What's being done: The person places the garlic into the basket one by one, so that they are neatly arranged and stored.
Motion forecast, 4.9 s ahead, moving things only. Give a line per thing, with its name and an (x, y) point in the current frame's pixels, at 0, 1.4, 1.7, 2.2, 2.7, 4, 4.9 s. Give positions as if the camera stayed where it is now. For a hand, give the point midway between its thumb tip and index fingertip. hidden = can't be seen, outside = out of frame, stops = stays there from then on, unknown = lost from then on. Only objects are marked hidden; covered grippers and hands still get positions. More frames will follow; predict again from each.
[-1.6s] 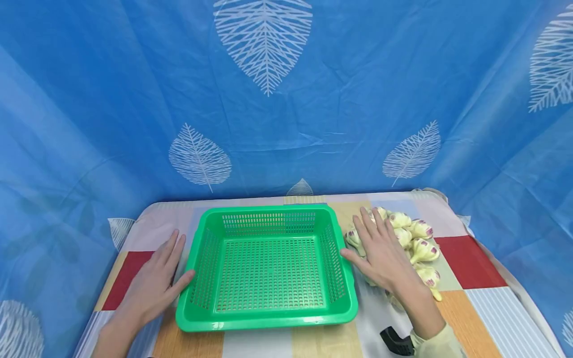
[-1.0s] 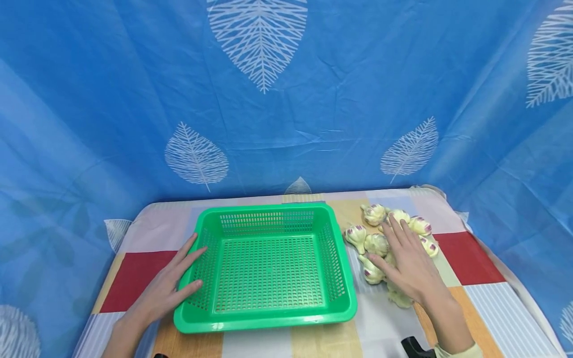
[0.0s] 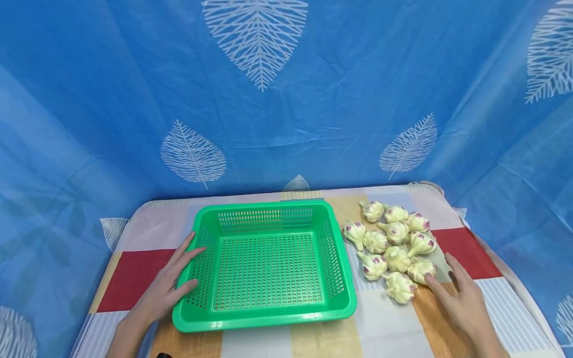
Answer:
white garlic bulb with purple streaks: (422, 270) (421, 269) (422, 270) (423, 262) (395, 238) (276, 233) (238, 249)
right hand: (440, 265) (418, 265) (423, 266) (425, 258) (393, 235) (272, 237) (233, 258)

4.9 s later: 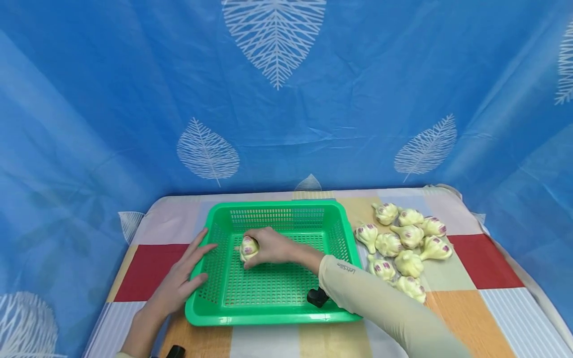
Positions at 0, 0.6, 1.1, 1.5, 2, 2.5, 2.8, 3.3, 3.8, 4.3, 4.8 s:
white garlic bulb with purple streaks: (249, 247) (237, 242) (234, 242) (235, 240) stops
right hand: (244, 255) (231, 245) (228, 243) (230, 240) (235, 228) (256, 231) (278, 244) (309, 254) (356, 254) (421, 267) (459, 278)

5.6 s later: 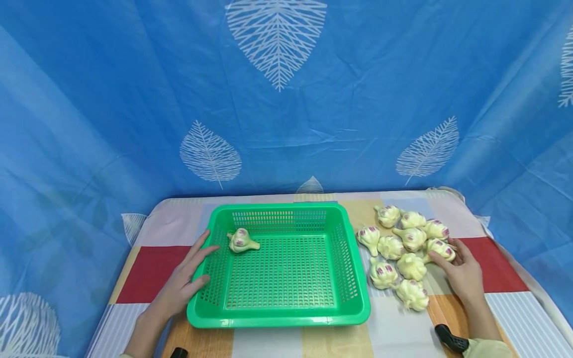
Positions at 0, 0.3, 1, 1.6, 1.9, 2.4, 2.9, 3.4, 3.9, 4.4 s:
white garlic bulb with purple streaks: (441, 251) (441, 251) (445, 250) (435, 235) (412, 229) (358, 223) (310, 225) (284, 228) (272, 233) (260, 241)
right hand: (447, 247) (444, 248) (449, 247) (439, 233) (415, 229) (360, 220) (310, 224) (281, 228) (268, 235) (256, 244)

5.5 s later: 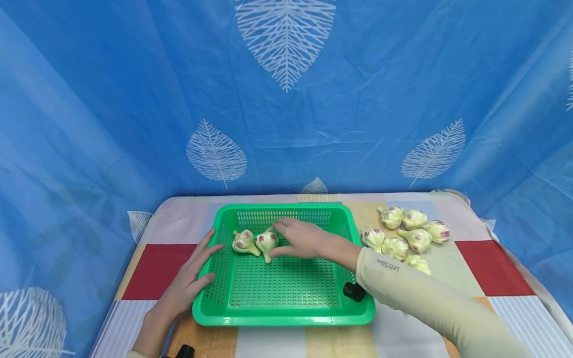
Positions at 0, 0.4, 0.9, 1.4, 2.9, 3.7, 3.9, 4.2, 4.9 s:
white garlic bulb with purple streaks: (415, 295) (415, 295) (415, 295) hidden (416, 295) (421, 291) (424, 282) (416, 264) (368, 248)
right hand: (272, 241) (301, 238) (347, 237) (389, 266) (417, 291) (423, 290) (429, 281) (421, 263) (369, 250)

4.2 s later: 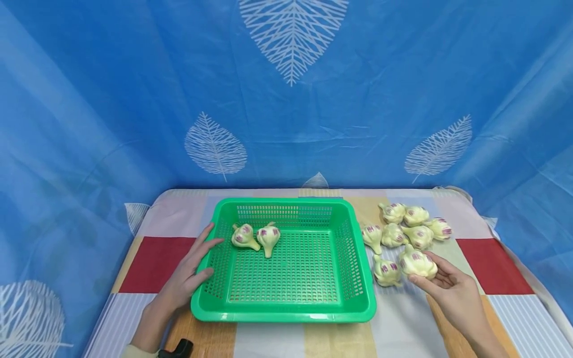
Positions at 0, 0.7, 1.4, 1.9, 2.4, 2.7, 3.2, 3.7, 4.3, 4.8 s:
white garlic bulb with purple streaks: (418, 265) (370, 248) (320, 238) (294, 241) (286, 241) (281, 242) (284, 241) (289, 240) stops
right hand: (423, 263) (371, 249) (316, 243) (294, 246) (286, 245) (279, 245) (280, 245) (285, 240) (339, 244) (389, 272)

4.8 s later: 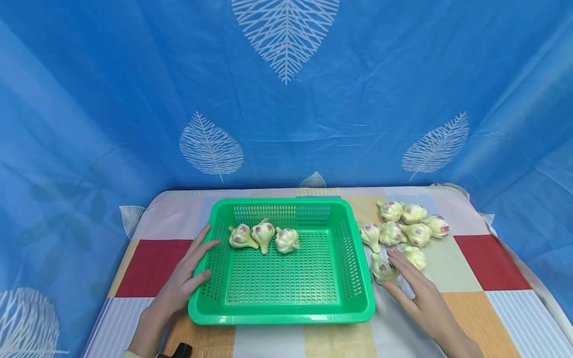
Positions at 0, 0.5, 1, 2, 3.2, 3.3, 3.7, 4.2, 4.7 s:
pale white garlic bulb: (413, 259) (413, 259) (413, 259) (409, 257) (400, 234) (396, 233) (365, 228) (325, 224) (317, 234)
right hand: (388, 270) (425, 287) (432, 273) (415, 253) (411, 232) (405, 230) (371, 223) (329, 220) (319, 239)

